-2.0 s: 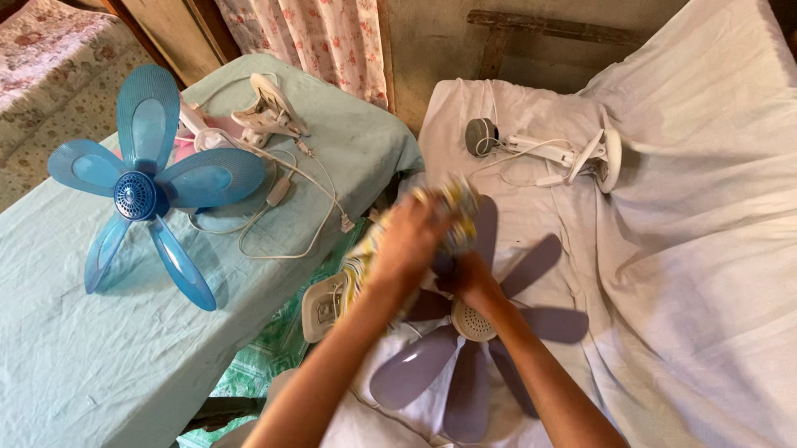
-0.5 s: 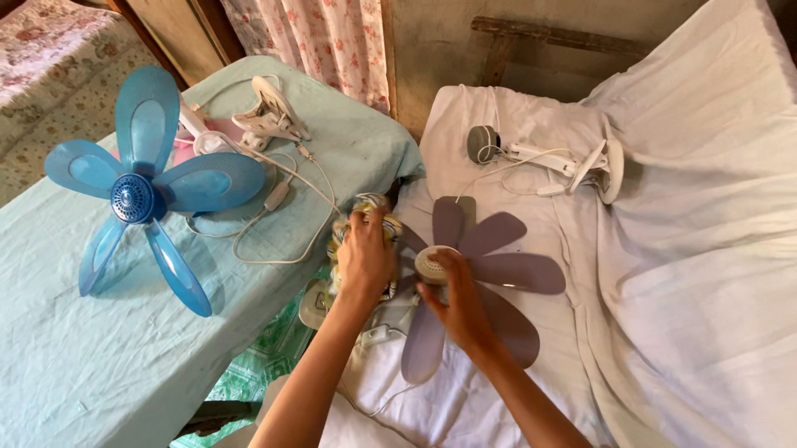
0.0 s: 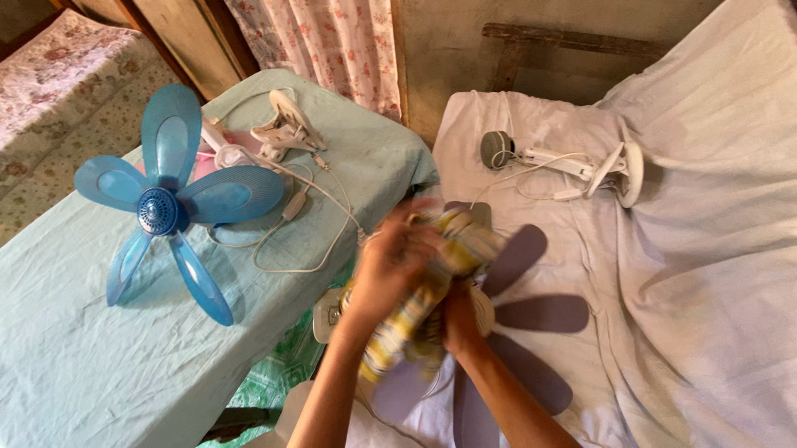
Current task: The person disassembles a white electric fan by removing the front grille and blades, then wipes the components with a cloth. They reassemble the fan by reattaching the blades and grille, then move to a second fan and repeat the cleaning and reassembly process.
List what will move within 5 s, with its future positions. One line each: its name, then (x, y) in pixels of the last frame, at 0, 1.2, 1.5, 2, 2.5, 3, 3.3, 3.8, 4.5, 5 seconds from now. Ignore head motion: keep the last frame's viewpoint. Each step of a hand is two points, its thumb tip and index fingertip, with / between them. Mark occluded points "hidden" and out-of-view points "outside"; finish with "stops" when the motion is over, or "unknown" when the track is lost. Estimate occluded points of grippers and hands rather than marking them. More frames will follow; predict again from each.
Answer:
purple-bladed white clip fan: (471, 311) (445, 341) (449, 349) (457, 341) (444, 274) (494, 245) (502, 237) (433, 209) (416, 220) (405, 230)
yellow striped cloth: (423, 286) (502, 288) (471, 310) (540, 338) (704, 307) (577, 301) (561, 325) (562, 359) (548, 334) (548, 334)
purple fan blade: hidden (568, 330) (562, 336) (557, 310) (551, 278) (610, 224) (609, 237) (544, 227) (528, 234) (516, 251)
left hand: (422, 257)/(424, 219) (384, 314)/(348, 299) (445, 375)/(417, 327) (457, 376)/(429, 332) (464, 315)/(413, 283) (488, 280)/(471, 264) (490, 268)/(469, 248) (439, 239)/(427, 245) (418, 249)/(420, 258) (399, 251)/(408, 245)
right hand: (426, 292)/(446, 256) (523, 287)/(547, 255) (467, 320)/(486, 279) (555, 372)/(567, 334) (691, 310)/(771, 305) (531, 322)/(517, 283) (519, 356)/(500, 317) (572, 361)/(584, 334) (487, 296)/(482, 283) (451, 291)/(458, 283)

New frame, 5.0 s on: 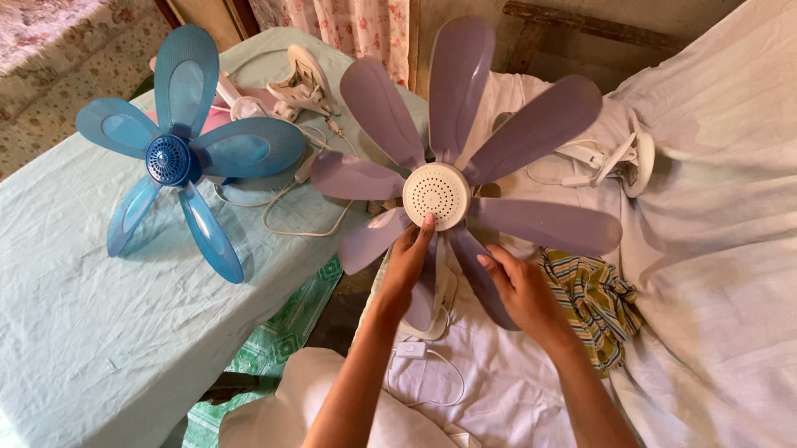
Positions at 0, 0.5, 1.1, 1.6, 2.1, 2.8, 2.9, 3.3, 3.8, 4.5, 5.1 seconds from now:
purple-bladed white clip fan: (436, 197) (443, 190) (460, 190) (460, 197) (453, 192) (454, 193) (453, 192) (450, 190) (450, 204) (455, 220) (446, 223)
purple fan blade: (549, 224) (556, 214) (574, 218) (571, 229) (570, 217) (569, 223) (568, 222) (570, 207) (572, 218) (597, 205) (579, 223)
left hand: (430, 217)/(434, 214) (438, 211)/(435, 204) (452, 213)/(444, 207) (450, 217)/(444, 211) (445, 214)/(443, 205) (444, 212)/(441, 205) (443, 211)/(439, 207) (442, 216)/(441, 209) (458, 215)/(400, 162) (445, 220)/(428, 203) (438, 221)/(425, 211)
right hand: (482, 259)/(485, 254) (491, 249)/(493, 240) (505, 252)/(506, 243) (503, 257)/(504, 254) (505, 251)/(506, 247) (503, 250)/(503, 244) (501, 249)/(501, 242) (505, 248)/(506, 241) (512, 260)/(508, 247) (520, 237)/(529, 208) (496, 228)/(502, 223)

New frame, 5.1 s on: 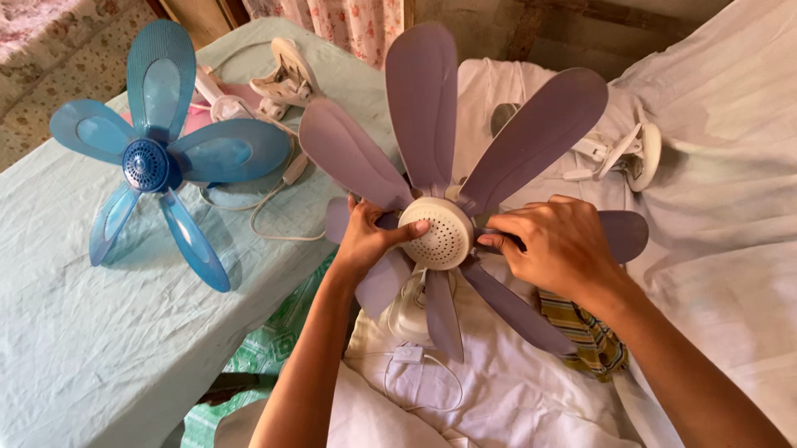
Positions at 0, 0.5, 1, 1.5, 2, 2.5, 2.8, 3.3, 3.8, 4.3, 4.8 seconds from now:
purple-bladed white clip fan: (436, 233) (444, 227) (432, 229) (426, 225) (428, 224) (437, 231) (423, 223) (447, 220) (468, 221) (477, 229) (474, 234)
purple fan blade: (575, 235) (582, 221) (570, 220) (562, 228) (565, 214) (613, 236) (546, 265) (506, 247) (532, 247) (536, 274) (536, 274)
left hand: (427, 231)/(415, 219) (434, 225)/(406, 213) (460, 262)/(445, 195) (448, 262)/(442, 203) (457, 254)/(442, 192) (457, 253)/(447, 197) (445, 245)/(432, 195) (485, 233)/(462, 196) (501, 230)/(479, 176) (514, 244)/(470, 187) (510, 245)/(472, 196)
right hand: (487, 239)/(493, 234) (492, 225)/(501, 220) (478, 224)/(486, 217) (467, 228)/(482, 222) (469, 216)/(482, 211) (556, 202)/(567, 203) (537, 215)/(531, 225) (504, 230)/(507, 226) (533, 219)/(539, 203) (505, 192)/(506, 179) (503, 182)/(496, 188)

